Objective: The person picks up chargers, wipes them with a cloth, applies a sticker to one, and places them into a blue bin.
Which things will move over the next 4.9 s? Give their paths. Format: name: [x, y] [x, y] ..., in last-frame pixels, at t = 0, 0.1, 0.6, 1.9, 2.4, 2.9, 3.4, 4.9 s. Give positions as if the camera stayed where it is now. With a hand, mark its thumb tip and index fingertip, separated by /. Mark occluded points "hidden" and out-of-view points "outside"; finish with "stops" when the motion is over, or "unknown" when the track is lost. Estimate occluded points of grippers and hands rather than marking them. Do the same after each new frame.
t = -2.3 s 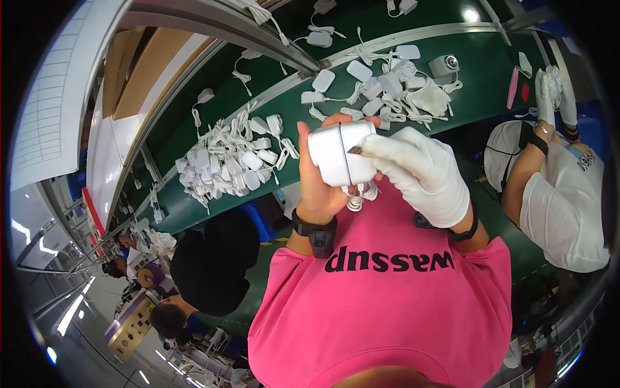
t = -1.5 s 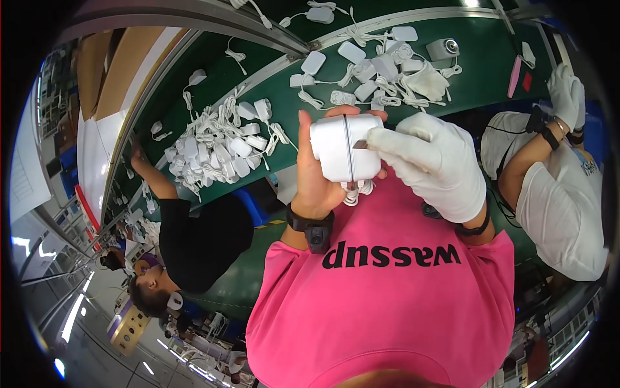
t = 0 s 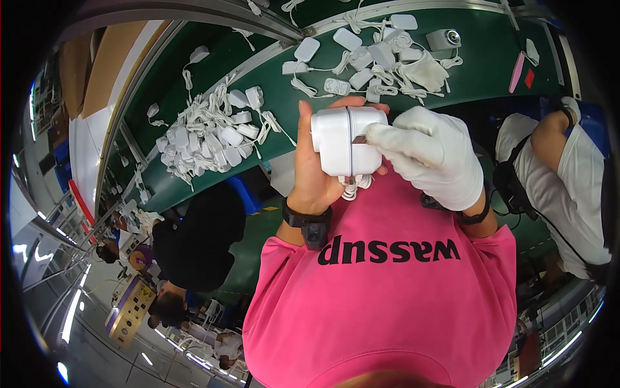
white charger with bundled cord: [331, 142] [332, 141] [330, 141] [326, 142] [327, 141] [330, 141] [324, 141] [316, 139]
white charger with bundled cord: [367, 140] [368, 139] [368, 139] [364, 139] [365, 138] [366, 137] [361, 137] [352, 127]
left hand: [289, 103]/[360, 98] [289, 102]/[358, 96] [286, 103]/[361, 94] [280, 105]/[353, 96] [280, 106]/[349, 93] [282, 105]/[350, 92] [276, 107]/[344, 92] [266, 110]/[336, 96]
right hand: [395, 144]/[377, 135] [394, 148]/[378, 141] [391, 142]/[379, 131] [391, 143]/[380, 134] [393, 145]/[379, 136] [385, 150]/[377, 140] [388, 143]/[379, 134] [366, 142]/[369, 136]

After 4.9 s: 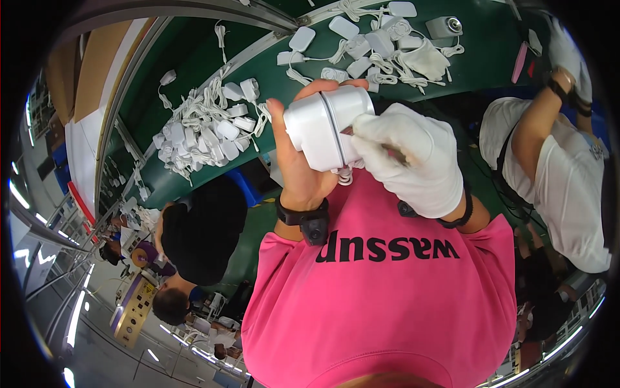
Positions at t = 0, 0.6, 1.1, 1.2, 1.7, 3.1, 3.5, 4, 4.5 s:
thin metal scraper blade: [349, 131] [351, 131] [349, 130] [348, 131] [349, 134] [354, 153] [384, 178] [405, 190] [433, 191]
right hand: [364, 134]/[367, 128] [364, 136]/[366, 130] [362, 136]/[366, 130] [363, 136]/[366, 131] [364, 139]/[366, 135] [370, 157]/[370, 147] [371, 157]/[364, 122] [379, 182]/[368, 154] [393, 190]/[378, 163]

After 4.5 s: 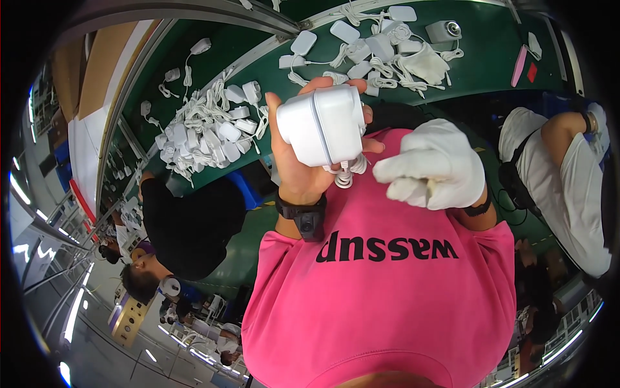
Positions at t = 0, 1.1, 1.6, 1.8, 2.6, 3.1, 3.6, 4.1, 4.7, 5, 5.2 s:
white charger with bundled cord: [302, 129] [311, 123] [318, 121] [318, 122] [308, 115] [321, 108] [326, 95] [344, 101] [344, 97] [329, 97] [315, 94]
white charger with bundled cord: [340, 122] [349, 115] [355, 114] [354, 113] [339, 109] [358, 93] [401, 81] [400, 86] [384, 74] [387, 79] [379, 76]
thin metal scraper blade: [429, 188] [398, 181] [412, 179] [442, 152] [464, 39] [473, 38] stops
left hand: [262, 98]/[325, 73] [267, 92]/[335, 76] [265, 92]/[336, 73] [265, 95]/[333, 75] [275, 88]/[328, 70] [271, 84]/[335, 56] [296, 82]/[321, 57] [360, 134]/[318, 57] [381, 130]/[317, 53] [366, 129]/[293, 55] [311, 106]/[282, 55]
right hand: [391, 189]/[376, 162] [388, 172]/[346, 144] [390, 181]/[370, 160] [402, 159]/[392, 127] [457, 66]/[460, 53] [359, 127]/[366, 57] [387, 119]/[395, 44] [390, 124]/[391, 57] [388, 116]/[397, 47] [388, 118]/[397, 48] [381, 115]/[387, 47]

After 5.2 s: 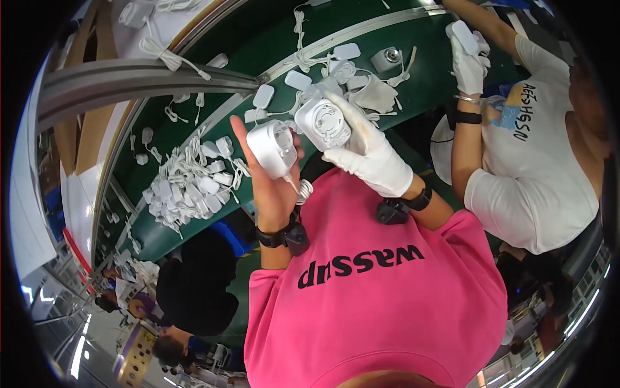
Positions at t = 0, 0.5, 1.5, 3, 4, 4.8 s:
white charger with bundled cord: [272, 148] [282, 137] [279, 148] [266, 125] hidden [289, 126]
white charger with bundled cord: [323, 123] [308, 116] [304, 136] [293, 110] hidden hidden
white wiping cloth: [376, 95] [376, 95] [441, 57] [276, 161] [278, 136] [315, 94]
left hand: [268, 160]/[244, 117] [254, 136]/[277, 105] [246, 142]/[280, 119] [235, 141]/[275, 113] [229, 153]/[267, 120] [255, 118]/[286, 101]
right hand: [328, 156]/[327, 95] [318, 144]/[320, 99] [422, 71]/[429, 63] [309, 172]/[287, 156] [310, 163]/[297, 136] [322, 117]/[307, 104]

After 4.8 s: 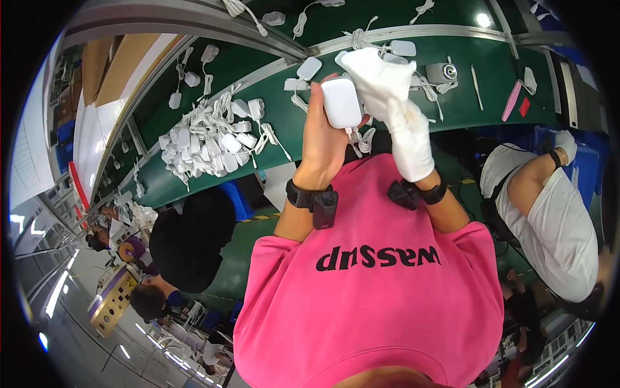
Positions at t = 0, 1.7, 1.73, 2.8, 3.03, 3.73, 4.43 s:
white charger with bundled cord: [341, 102] [360, 100] [372, 99] [494, 91] [494, 88] [511, 98] [486, 62]
white charger with bundled cord: hidden [390, 101] [399, 99] [507, 106] [503, 103] [502, 87] [500, 71]
white wiping cloth: [379, 78] [464, 107] stops
white charger with bundled cord: hidden hidden hidden hidden hidden [251, 108] [232, 57]
left hand: [309, 83]/[343, 77] [335, 84]/[359, 81] [349, 80]/[369, 78] [312, 19]/[305, 6] [323, 18]/[312, 3] [263, 127]/[235, 99] [256, 60]/[243, 60]
right hand: [382, 102]/[368, 85] [462, 111]/[467, 107] [462, 110]/[470, 106] [500, 124]/[480, 105] [503, 118]/[484, 99] [500, 98]/[498, 91] [498, 88]/[514, 81]

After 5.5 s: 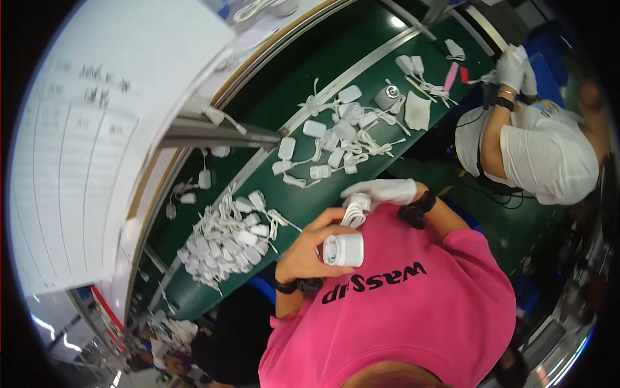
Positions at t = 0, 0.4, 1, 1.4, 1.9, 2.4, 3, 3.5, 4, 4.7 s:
white wiping cloth: [418, 111] [418, 111] [418, 111] [418, 111] [418, 111] [418, 111] [418, 111] [418, 111] [418, 111] [419, 94]
white charger with bundled cord: [343, 249] [318, 212] [307, 164] [328, 170] [336, 181] [340, 177] [344, 176] [351, 180] [332, 189] [319, 185]
white charger with bundled cord: [358, 203] [383, 144] [356, 145] [359, 156] [367, 165] [372, 159] [378, 156] [390, 160] [366, 169] [341, 170]
left hand: [351, 267]/[354, 230] [342, 241]/[340, 201] [328, 186]/[290, 152] [351, 195]/[300, 149] [361, 218]/[308, 157] [352, 223]/[312, 156] [374, 220]/[309, 154] [355, 193]/[318, 155] [365, 191]/[332, 152] [346, 187]/[319, 173]
right hand: [362, 205]/[340, 186] [405, 141]/[375, 119] [358, 166]/[347, 120] [369, 189]/[348, 127] [384, 206]/[355, 133] [410, 187]/[359, 126] [390, 202]/[361, 118] [381, 185]/[367, 123] [367, 189]/[349, 137] [418, 108]/[424, 103]

